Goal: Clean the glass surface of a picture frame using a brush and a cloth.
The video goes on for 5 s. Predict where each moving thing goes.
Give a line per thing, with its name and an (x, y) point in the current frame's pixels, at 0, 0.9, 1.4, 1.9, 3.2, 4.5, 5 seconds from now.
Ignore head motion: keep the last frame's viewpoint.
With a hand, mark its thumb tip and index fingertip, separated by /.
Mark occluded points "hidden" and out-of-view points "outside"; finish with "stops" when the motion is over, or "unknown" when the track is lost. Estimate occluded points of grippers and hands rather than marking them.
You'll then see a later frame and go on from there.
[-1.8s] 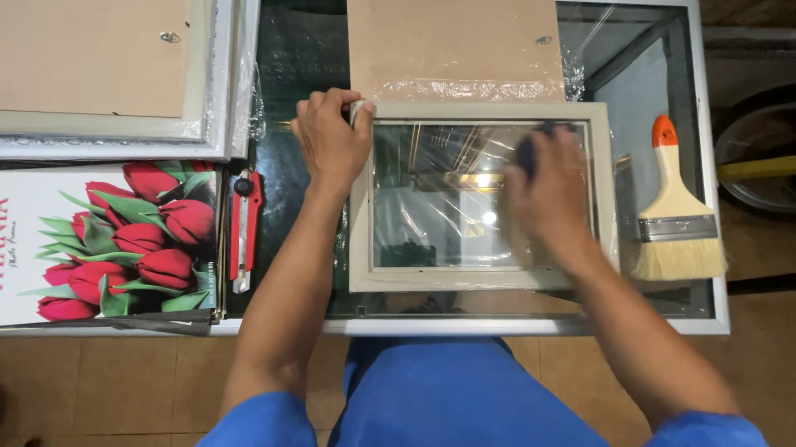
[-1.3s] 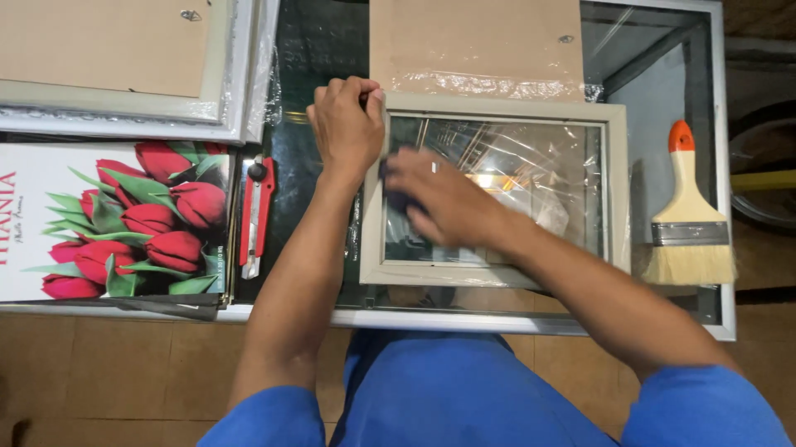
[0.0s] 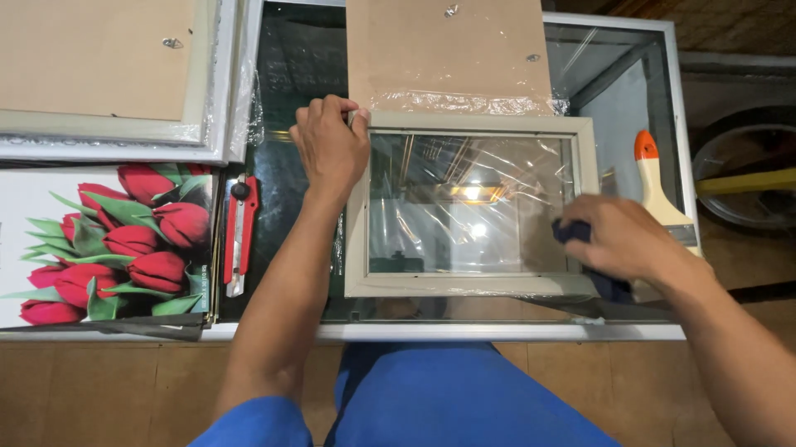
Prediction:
dark navy cloth: (590, 251) (544, 233) (413, 205) (477, 215) (556, 202) (412, 157) (511, 171)
right hand: (574, 244)/(569, 225) (535, 263)/(532, 191) (409, 229)/(402, 178) (475, 247)/(469, 195) (536, 229)/(549, 183) (429, 175)/(408, 151) (507, 199)/(502, 165)

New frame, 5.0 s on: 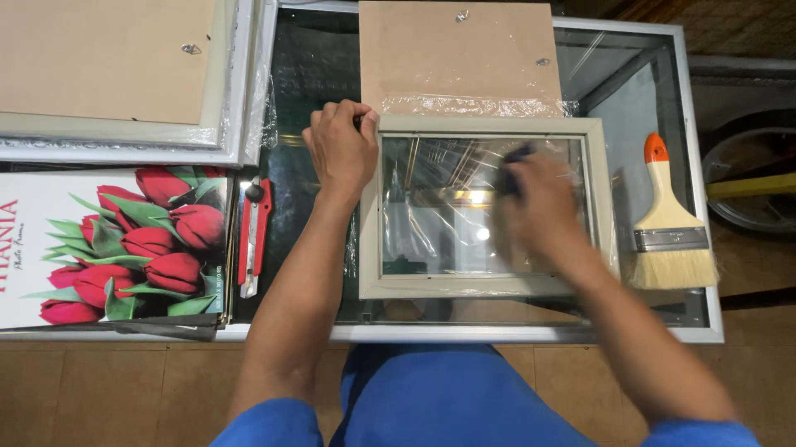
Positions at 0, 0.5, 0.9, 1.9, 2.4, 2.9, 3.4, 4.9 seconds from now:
dark navy cloth: (515, 176) (548, 196) (402, 183) (563, 170) (455, 165) (414, 176) (531, 178) (458, 181)
right hand: (511, 203)/(506, 170) (521, 215)/(533, 180) (398, 219)/(401, 182) (538, 181)/(553, 156) (450, 203)/(448, 172) (412, 210)/(416, 176) (506, 203)/(518, 181) (445, 202)/(460, 183)

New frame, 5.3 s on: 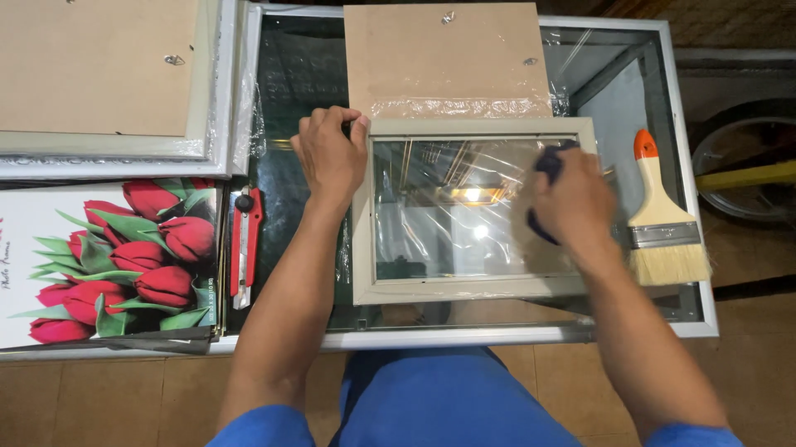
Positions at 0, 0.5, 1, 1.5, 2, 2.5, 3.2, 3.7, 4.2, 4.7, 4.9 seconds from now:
dark navy cloth: (550, 180) (431, 170) (420, 196) (553, 194) (457, 208) (386, 185) (412, 244) (524, 219) (550, 218) (410, 254) (537, 220)
right hand: (533, 179)/(552, 159) (433, 186)/(435, 159) (418, 217)/(424, 196) (537, 193)/(552, 175) (462, 228)/(460, 201) (396, 214)/(391, 183) (433, 268)/(412, 259) (533, 241)/(515, 225) (559, 244)/(539, 225) (417, 257)/(401, 238) (523, 208)/(525, 183)

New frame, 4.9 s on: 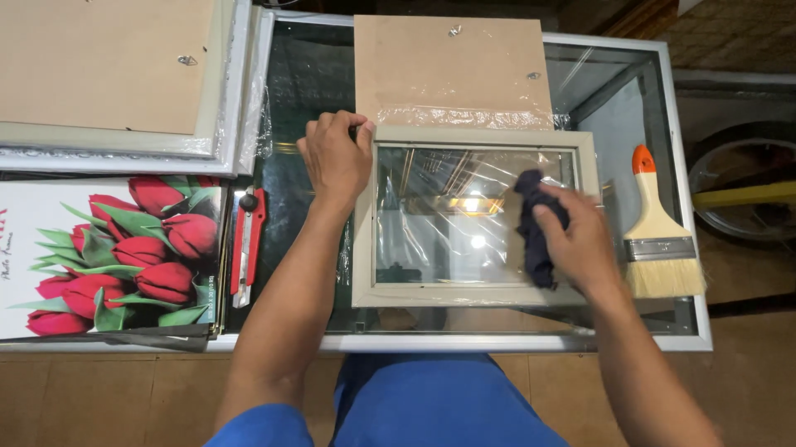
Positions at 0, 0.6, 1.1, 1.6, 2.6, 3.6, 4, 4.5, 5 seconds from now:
dark navy cloth: (540, 226) (514, 194) (410, 204) (441, 232) (463, 199) (443, 166) (525, 200) (518, 169) (421, 162)
left hand: (368, 127)/(362, 126) (369, 127)/(362, 125) (370, 128)/(362, 127) (441, 230)/(437, 167) (449, 220)/(450, 180) (441, 185)/(429, 166) (516, 221)/(508, 197) (512, 188)/(503, 171) (410, 176)/(402, 166)
right hand: (526, 214)/(529, 190) (500, 195)/(501, 161) (397, 218)/(390, 177) (478, 194)/(473, 148) (563, 143)/(562, 126) (563, 142)/(561, 125) stops

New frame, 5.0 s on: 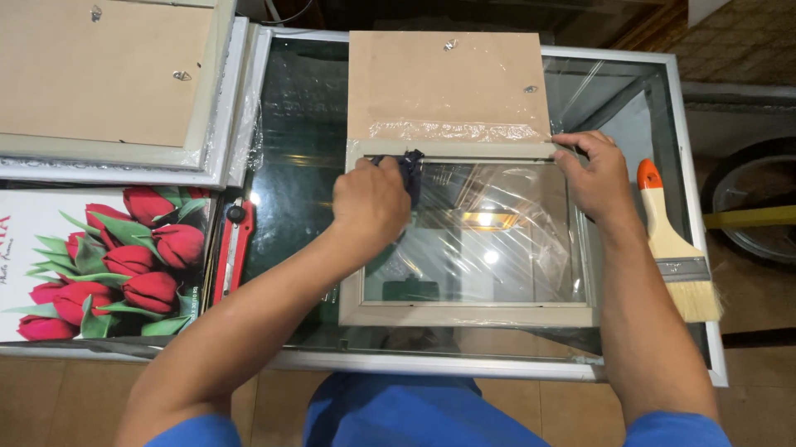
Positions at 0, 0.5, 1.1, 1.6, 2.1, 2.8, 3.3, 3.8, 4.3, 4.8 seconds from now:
dark navy cloth: (403, 176) (547, 169) (535, 279) (525, 262) (515, 244) (525, 240) (411, 234) (541, 221) (422, 181) (468, 187)
left hand: (393, 189)/(385, 180) (561, 191)/(554, 188) (513, 303)/(505, 286) (350, 280)/(354, 269) (528, 276)/(540, 249) (523, 260)/(538, 238) (419, 250)/(428, 228) (546, 239)/(559, 213) (440, 191)/(430, 173) (471, 195)/(465, 174)
right hand: (557, 156)/(554, 138) (586, 136)/(555, 135) (582, 136)/(550, 139) (568, 140)/(549, 141) (567, 141)/(551, 142) (573, 137)/(549, 140) (570, 138)/(549, 140) (570, 139)/(549, 141) (564, 137)/(549, 140) (575, 135)/(550, 138)

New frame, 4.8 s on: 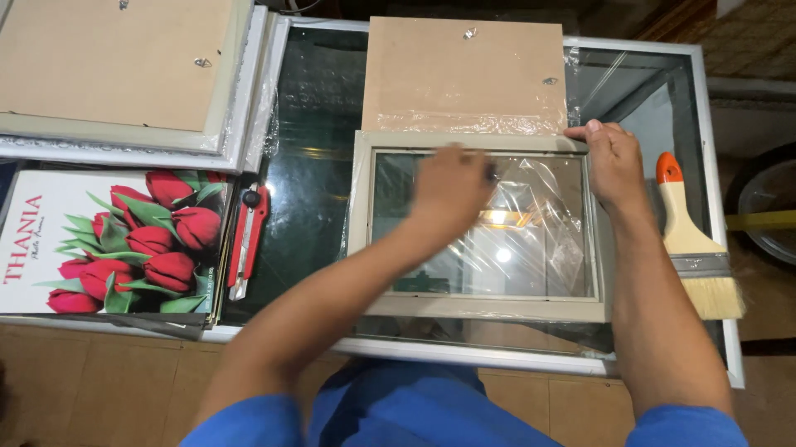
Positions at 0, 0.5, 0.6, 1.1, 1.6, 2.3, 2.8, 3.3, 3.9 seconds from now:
dark navy cloth: (480, 176) (454, 189) (494, 185) (409, 188) (553, 202) (524, 191) (424, 196) (550, 193) (503, 183)
left hand: (483, 184)/(478, 163) (508, 192)/(499, 167) (536, 198)/(533, 178) (422, 199)/(400, 180) (552, 219)/(539, 199) (518, 211)/(502, 183) (425, 176)/(412, 176) (547, 185)/(536, 175) (504, 186)/(498, 171)
right hand: (592, 124)/(567, 128) (591, 124)/(566, 128) (591, 124)/(566, 128) (588, 125)/(565, 128) (585, 129)/(561, 131) (576, 134)/(562, 132) (573, 135)/(559, 134) (580, 134)/(559, 134) (580, 133)/(562, 136)

